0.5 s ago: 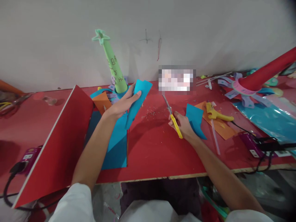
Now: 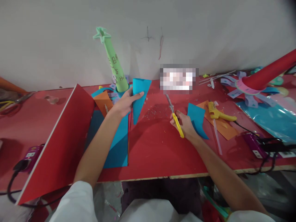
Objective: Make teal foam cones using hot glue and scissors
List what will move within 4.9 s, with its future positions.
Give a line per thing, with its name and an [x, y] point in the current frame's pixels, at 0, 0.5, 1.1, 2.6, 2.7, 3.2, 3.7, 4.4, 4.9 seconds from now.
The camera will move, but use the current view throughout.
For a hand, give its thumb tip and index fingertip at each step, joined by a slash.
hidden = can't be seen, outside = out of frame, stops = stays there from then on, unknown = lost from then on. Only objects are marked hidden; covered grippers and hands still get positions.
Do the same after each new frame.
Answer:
teal foam cone: [139, 99] [141, 109] [141, 104] [143, 112] [143, 113] [147, 114] [155, 112] [164, 118] [163, 108]
scissors with yellow and red handles: hidden [175, 112] [174, 111] [172, 107] [171, 108] [169, 108] [167, 110] stops
left hand: [145, 92]/[142, 90] [146, 92]/[147, 91] [151, 95]/[147, 84] [140, 118]/[145, 111] [140, 119]/[144, 112] [140, 118]/[144, 115] [145, 114]/[150, 109] [156, 117]/[166, 109] [172, 136]/[170, 138]

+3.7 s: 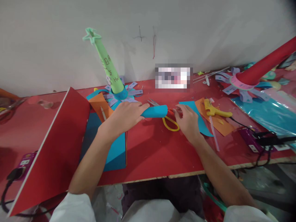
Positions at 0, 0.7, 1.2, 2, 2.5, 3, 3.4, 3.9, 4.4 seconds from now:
teal foam cone: [151, 112] [161, 118] [159, 108] [160, 104] [157, 107] [168, 117] [170, 117] [171, 120] [168, 120]
left hand: [141, 115]/[146, 110] [152, 117]/[162, 109] [169, 135]/[167, 138] [153, 100]/[152, 97] [149, 95]/[145, 103] [151, 97]/[146, 105] [130, 91]/[128, 97] [158, 102]/[160, 105] [163, 107]/[164, 109]
right hand: [175, 109]/[173, 107] [160, 121]/[159, 115] [172, 109]/[169, 108] [164, 113]/[165, 112] [164, 118]/[160, 110] [168, 115]/[164, 112] [171, 111]/[164, 111] [172, 113]/[163, 115] [167, 117]/[162, 117]

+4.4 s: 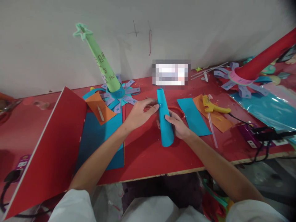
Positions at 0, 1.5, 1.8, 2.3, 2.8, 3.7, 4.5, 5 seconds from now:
teal foam cone: [165, 118] [170, 124] [164, 116] [164, 110] [164, 112] [163, 114] [163, 115] [169, 108]
left hand: [159, 105]/[161, 107] [168, 113]/[167, 114] [162, 106]/[159, 107] [149, 97]/[153, 104] [161, 109]/[156, 110] [157, 108]/[156, 109] stops
right hand: [164, 115]/[160, 115] [173, 110]/[160, 125] [168, 115]/[157, 117] [161, 119]/[162, 109] [162, 116]/[160, 110] [161, 116]/[158, 110] [161, 117]/[158, 110] [164, 114]/[168, 107]

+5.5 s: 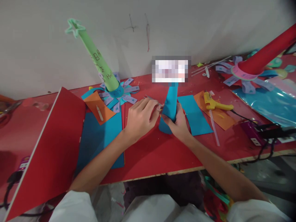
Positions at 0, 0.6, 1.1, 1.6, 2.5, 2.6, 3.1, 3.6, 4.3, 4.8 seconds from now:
teal foam cone: [170, 108] [167, 117] [162, 117] [166, 116] [166, 118] [166, 120] [163, 119] [167, 119] stops
left hand: [157, 106]/[157, 110] [158, 108]/[157, 109] [154, 109]/[155, 110] [156, 111]/[156, 113] [160, 110]/[159, 111] [159, 111]/[159, 111] [157, 112]/[155, 115] [161, 115]/[159, 120] [163, 115]/[160, 116] [166, 112]/[160, 112]
right hand: [162, 114]/[166, 108] [165, 111]/[161, 104] [166, 112]/[160, 102] [162, 114]/[164, 111] [168, 111]/[160, 106] [169, 109]/[161, 106] [165, 112]/[161, 102] [165, 112]/[163, 104] [168, 110]/[166, 107] [164, 112]/[166, 103]

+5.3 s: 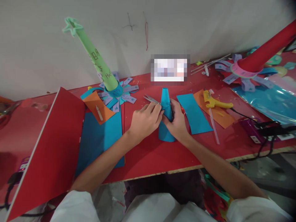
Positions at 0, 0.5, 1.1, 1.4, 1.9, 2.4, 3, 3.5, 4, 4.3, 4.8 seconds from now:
teal foam cone: [166, 115] [163, 112] [165, 108] [158, 104] [141, 99] [147, 101] [149, 104] [151, 105] [152, 106] [153, 108] [140, 101]
left hand: [161, 111]/[157, 112] [153, 107]/[155, 107] [161, 106]/[163, 101] [162, 106]/[159, 103] [138, 91]/[143, 91] [148, 96]/[152, 96] [151, 98]/[152, 98] [153, 99]/[154, 99] [152, 98]/[153, 98] [153, 100]/[154, 99] [142, 91]/[142, 94]
right hand: [161, 114]/[165, 101] [158, 117]/[163, 97] [160, 116]/[165, 101] [159, 115]/[158, 104] [164, 109]/[162, 107] [163, 112]/[157, 106] [157, 120]/[152, 111] [156, 121]/[154, 115] [156, 122]/[151, 108] [156, 125]/[153, 110] [168, 118]/[167, 112]

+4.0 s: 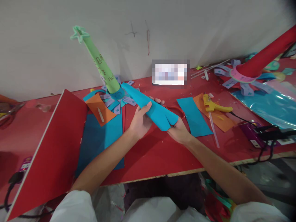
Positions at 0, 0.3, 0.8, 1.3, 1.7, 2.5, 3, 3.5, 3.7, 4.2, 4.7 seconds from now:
teal foam cone: [153, 109] [153, 110] [141, 103] [148, 107] [148, 109] [148, 109] [147, 110] [136, 109] [148, 110] [154, 110] [155, 113]
left hand: [153, 101]/[154, 101] [154, 103]/[154, 102] [143, 94]/[143, 97] [153, 100]/[151, 101] [151, 100]/[153, 99] [156, 102]/[152, 104] [157, 101]/[152, 104] [137, 97]/[137, 99] [146, 98]/[148, 101] [155, 102]/[152, 103] [150, 104]/[150, 107]
right hand: [156, 124]/[152, 110] [156, 127]/[153, 113] [168, 120]/[167, 115] [162, 123]/[159, 121] [160, 125]/[157, 123] [159, 124]/[154, 119] [159, 123]/[154, 119] [147, 114]/[145, 103] [148, 109]/[148, 101] [151, 111]/[152, 103] [150, 114]/[152, 103]

